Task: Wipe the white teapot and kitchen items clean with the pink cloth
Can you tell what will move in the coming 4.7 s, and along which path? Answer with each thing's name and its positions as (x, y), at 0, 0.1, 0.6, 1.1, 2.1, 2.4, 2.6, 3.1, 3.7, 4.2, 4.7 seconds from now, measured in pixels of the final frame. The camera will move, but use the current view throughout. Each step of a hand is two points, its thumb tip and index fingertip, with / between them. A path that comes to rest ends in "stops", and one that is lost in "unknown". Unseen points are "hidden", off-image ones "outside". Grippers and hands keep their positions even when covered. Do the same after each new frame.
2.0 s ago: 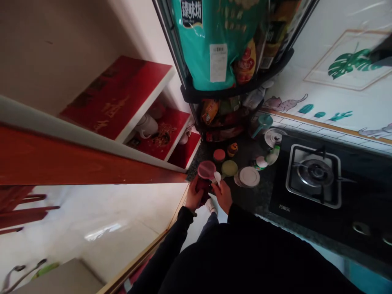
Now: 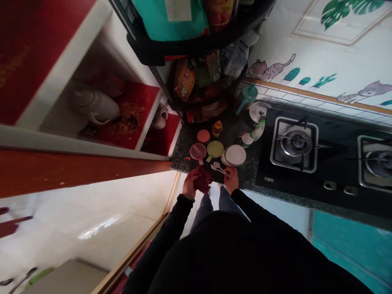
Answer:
pink cloth: (203, 180) (206, 179) (207, 178) (238, 178) outside outside hidden hidden hidden hidden outside
left hand: (198, 176)/(197, 170) (202, 174)/(201, 168) (201, 170)/(203, 165) (231, 168)/(236, 166) outside outside unknown
right hand: (227, 175)/(224, 171) (228, 173)/(225, 171) (231, 175)/(231, 172) (248, 181)/(246, 167) unknown

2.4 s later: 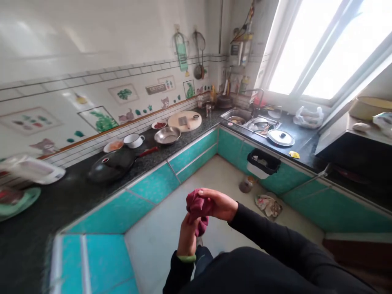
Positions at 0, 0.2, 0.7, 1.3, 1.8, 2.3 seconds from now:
pink cloth: (199, 208) (196, 167) (229, 129) (231, 108) (227, 102) (214, 109)
left hand: (201, 211)/(200, 209) (191, 168)/(192, 163) (231, 123)/(232, 125) (212, 111)/(205, 110) (210, 109)/(205, 108) (208, 111)/(203, 111)
right hand: (198, 191)/(192, 194) (207, 157)/(204, 159) (236, 126)/(229, 129) (234, 105)/(233, 106) (230, 100)/(228, 101) (216, 108)/(217, 109)

